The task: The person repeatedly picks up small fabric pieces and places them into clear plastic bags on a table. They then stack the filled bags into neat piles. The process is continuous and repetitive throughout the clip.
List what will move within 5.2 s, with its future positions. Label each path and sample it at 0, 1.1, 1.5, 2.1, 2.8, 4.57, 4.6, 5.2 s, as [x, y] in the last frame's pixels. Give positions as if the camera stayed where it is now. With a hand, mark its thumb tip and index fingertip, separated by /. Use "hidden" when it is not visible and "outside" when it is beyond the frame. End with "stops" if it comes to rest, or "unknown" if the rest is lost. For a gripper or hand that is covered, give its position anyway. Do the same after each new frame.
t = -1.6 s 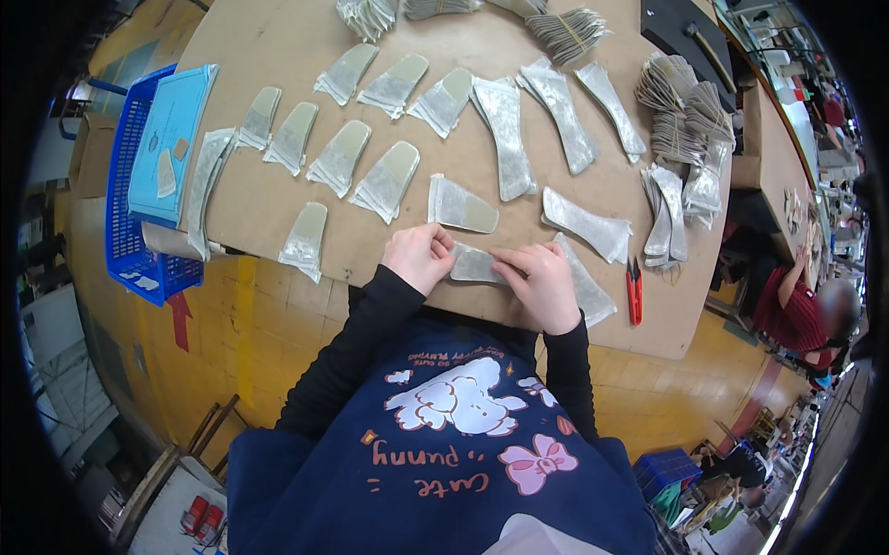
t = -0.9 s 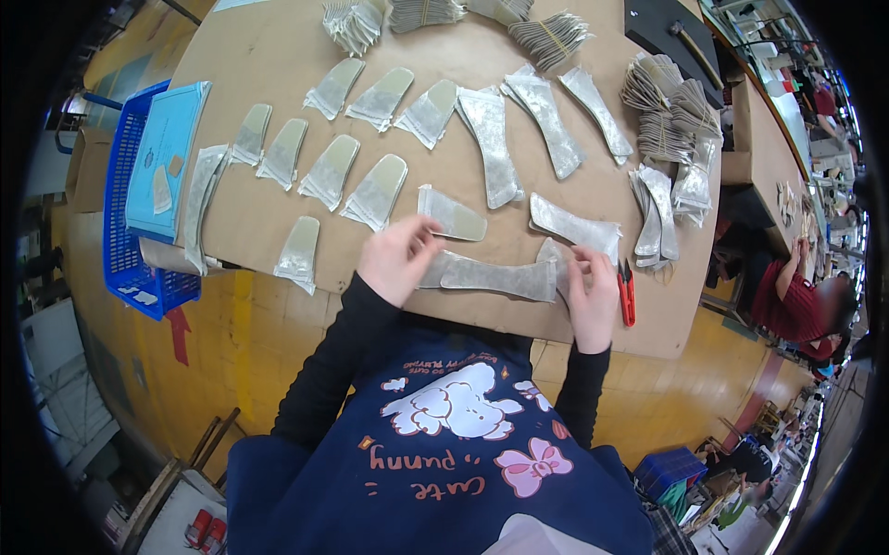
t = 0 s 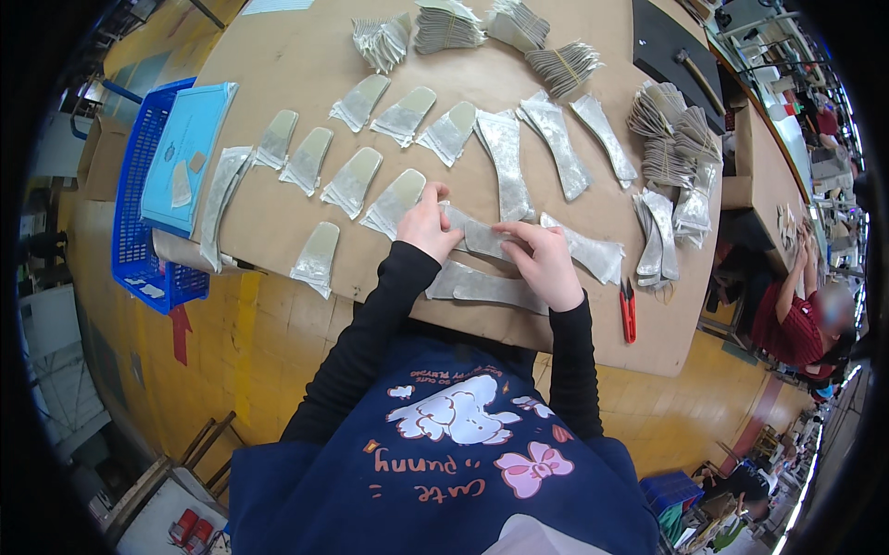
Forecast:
long grey flared piece in clear film: [497, 289] [524, 279] [500, 235] [247, 166] hidden hidden hidden hidden
long grey flared piece in clear film: [508, 244] [580, 243] [519, 242] [253, 163] hidden hidden hidden hidden
short beige tapered piece in clear film: [460, 226] [574, 182] [529, 198] [262, 120] hidden hidden hidden hidden
short beige tapered piece in clear film: [444, 280] [478, 285] [491, 194] [261, 120] hidden hidden hidden hidden
long grey flared piece in clear film: hidden [585, 251] [585, 251] [585, 251] [585, 251] [564, 248] stops
left hand: [457, 233]/[443, 193] [470, 293]/[481, 266] [497, 261]/[501, 251] [243, 183]/[242, 168] [196, 201]/[183, 186] [486, 331]/[495, 323] [486, 331]/[495, 323] [479, 290]/[487, 278]
right hand: [507, 248]/[497, 233] [589, 261]/[598, 239] [511, 266]/[530, 239] [453, 284]/[443, 257] [477, 287]/[473, 277] [558, 263]/[577, 241] stops

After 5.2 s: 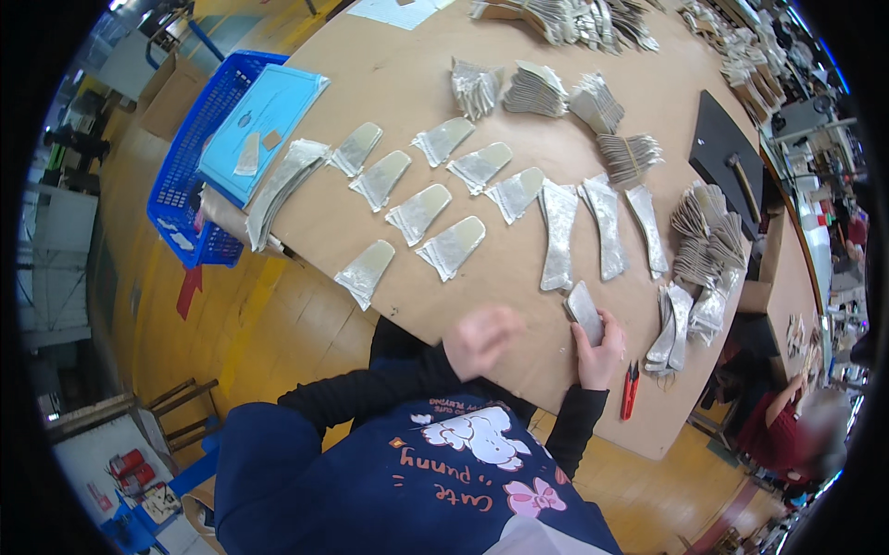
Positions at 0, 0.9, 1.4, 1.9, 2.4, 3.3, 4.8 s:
long grey flared piece in clear film: [586, 315] [604, 309] [633, 346] [542, 367] [510, 372] [512, 375] [517, 379]
long grey flared piece in clear film: hidden hidden [609, 332] [609, 332] [609, 332] [609, 332] [546, 344]
short beige tapered piece in clear film: [479, 166] [525, 308] stops
short beige tapered piece in clear film: hidden [525, 311] [491, 345] [489, 345] [485, 337] [479, 332] [487, 345]
left hand: [504, 340]/[515, 331] [510, 314]/[533, 289] [478, 339]/[501, 321] [480, 342]/[485, 310] [479, 340]/[484, 309] [488, 346]/[493, 339] [519, 313]/[510, 309]
right hand: [576, 327]/[598, 313] [594, 318]/[620, 311] [616, 354]/[632, 340] [547, 368]/[551, 361] [513, 374]/[519, 366] [535, 348]/[543, 337] [552, 344]/[553, 335]

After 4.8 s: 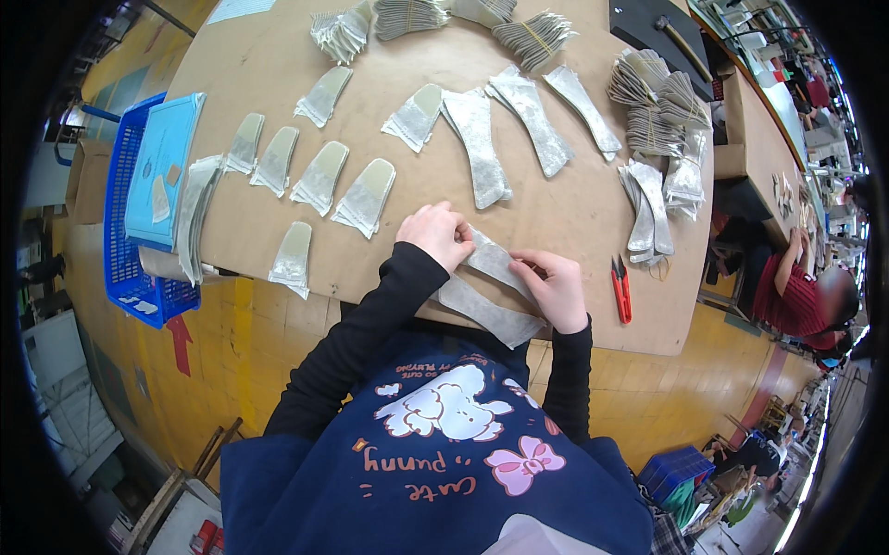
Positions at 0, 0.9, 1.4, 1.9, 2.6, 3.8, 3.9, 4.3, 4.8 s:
long grey flared piece in clear film: [492, 315] [496, 312] [471, 252] [452, 251] [191, 215] hidden hidden hidden hidden
long grey flared piece in clear film: [506, 268] [573, 251] [466, 250] [444, 259] [184, 223] hidden hidden hidden hidden
short beige tapered piece in clear film: [467, 239] [548, 207] [445, 184] [418, 217] [198, 172] hidden hidden hidden hidden
short beige tapered piece in clear film: [447, 289] [421, 280] [464, 196] [427, 215] [204, 169] hidden hidden hidden hidden
long grey flared piece in clear film: [654, 205] [654, 205] [654, 205] [654, 205] [654, 205] [654, 205] [654, 205] [647, 196] [679, 202]
left hand: [469, 243]/[459, 242] [464, 301]/[476, 283] [460, 252]/[470, 240] [468, 278]/[448, 253] [181, 210]/[183, 210] [409, 274]/[414, 267] [441, 293]/[446, 288] [451, 292]/[454, 287] [449, 290]/[453, 285]
right hand: [516, 265]/[514, 255] [585, 255]/[600, 223] [482, 274]/[491, 238] [499, 269]/[486, 245] [494, 244]/[490, 224] [596, 222]/[601, 211] [648, 217]/[657, 206] [639, 210]/[658, 197] [665, 211]/[687, 207]

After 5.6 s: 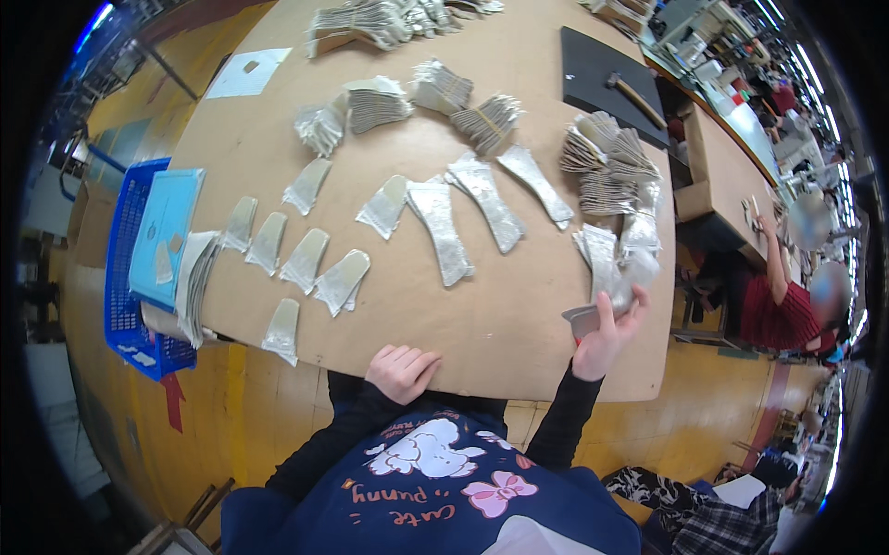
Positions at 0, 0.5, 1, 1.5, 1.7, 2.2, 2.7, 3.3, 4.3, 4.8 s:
long grey flared piece in clear film: [594, 316] [504, 329] [486, 335] [507, 336] [490, 350] [474, 360] stops
long grey flared piece in clear film: [592, 321] [477, 312] [473, 322] [504, 317] stops
left hand: [432, 363]/[434, 355] [462, 333]/[481, 325] [444, 337]/[447, 309] [438, 336]/[444, 312] [441, 339]/[447, 320] [438, 337]/[442, 329] [437, 337]/[442, 329] [443, 334]/[444, 327] [451, 337]/[453, 323] [435, 331]/[438, 318]
right hand: [608, 294]/[630, 285] [515, 364]/[519, 339] [506, 340]/[490, 314] [518, 347]/[520, 340] [507, 357]/[505, 348] [445, 343]/[460, 350] [446, 344]/[457, 348] [447, 342]/[461, 347] stops

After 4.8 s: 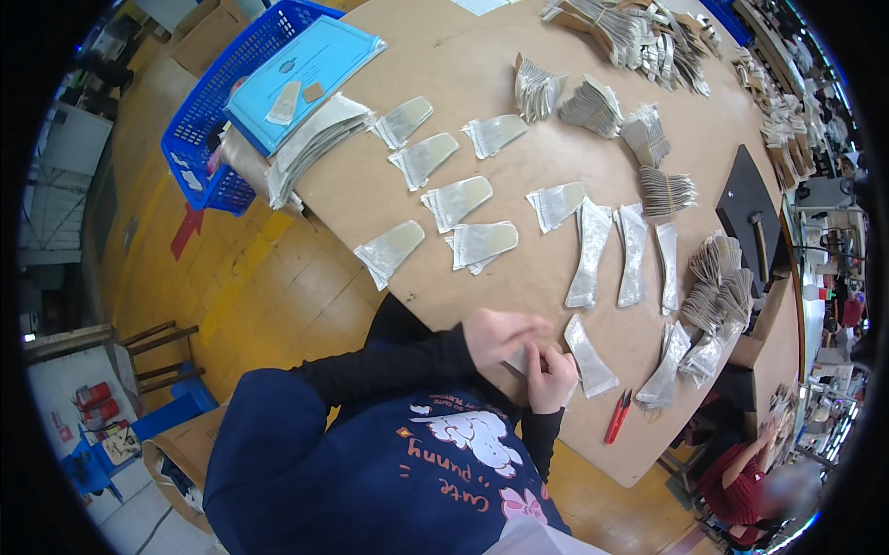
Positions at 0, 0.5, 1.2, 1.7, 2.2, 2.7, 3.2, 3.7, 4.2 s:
long grey flared piece in clear film: [535, 369] [529, 362] [563, 376] [551, 404] [530, 399] [476, 417] [498, 401] [520, 395] [540, 359]
short beige tapered piece in clear film: [424, 160] [428, 150] [501, 350] [518, 302] [518, 302] [518, 302] [518, 302] [519, 315] [518, 315]
left hand: [531, 336]/[542, 327] [425, 162]/[417, 150] [482, 357]/[488, 346] [486, 332]/[497, 317] [485, 357]/[486, 352] [482, 344]/[480, 339] [439, 330]/[448, 324] [510, 307]/[516, 293] [513, 308]/[514, 292]
right hand: [529, 346]/[536, 361] [529, 342]/[534, 356] [580, 363]/[569, 371] [559, 401]/[559, 401] [532, 381]/[531, 364] [480, 399]/[494, 367] [510, 388]/[505, 375] [532, 396]/[531, 383] [548, 359]/[553, 346]

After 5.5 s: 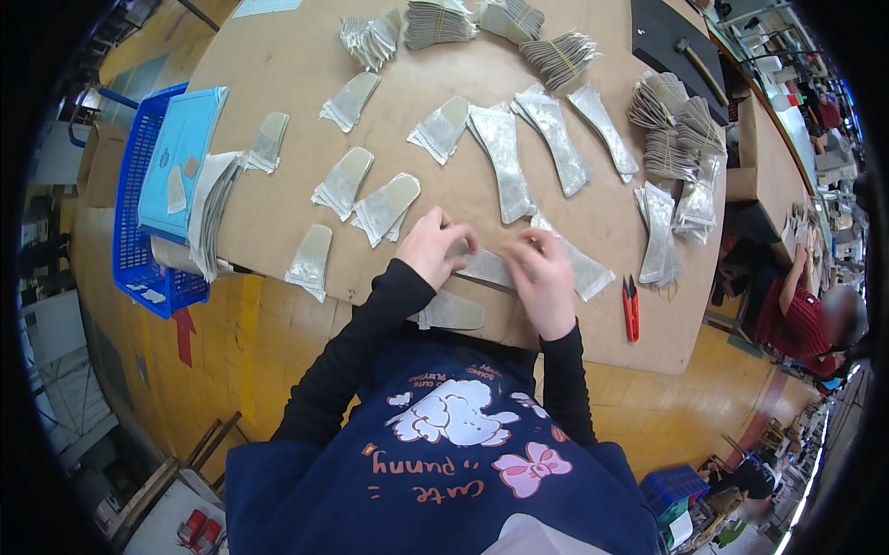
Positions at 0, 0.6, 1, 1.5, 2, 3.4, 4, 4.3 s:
long grey flared piece in clear film: [503, 272] [511, 268] [511, 268] [511, 268] [511, 268] [502, 258] [197, 187] [218, 211]
long grey flared piece in clear film: [578, 264] [573, 302] [508, 325] [510, 316] [494, 315] [507, 261] [195, 189] [217, 212]
short beige tapered piece in clear film: [460, 254] [447, 246] [447, 246] [447, 246] [447, 246] [512, 191] [212, 137] [229, 165]
short beige tapered piece in clear film: [453, 312] [454, 305] [455, 305] [453, 305] [446, 302] [522, 196] [199, 143] [223, 169]
left hand: [461, 265]/[467, 246] [435, 302]/[432, 282] [444, 306]/[434, 288] [445, 307]/[433, 287] [444, 304]/[432, 288] [495, 256]/[500, 248] [195, 195]/[191, 181] [206, 202]/[202, 192]
right hand: [510, 256]/[514, 244] [584, 302]/[579, 284] [512, 325]/[504, 309] [508, 316]/[501, 301] [489, 316]/[483, 302] [506, 288]/[529, 241] [497, 283]/[492, 261] [521, 272]/[521, 249]

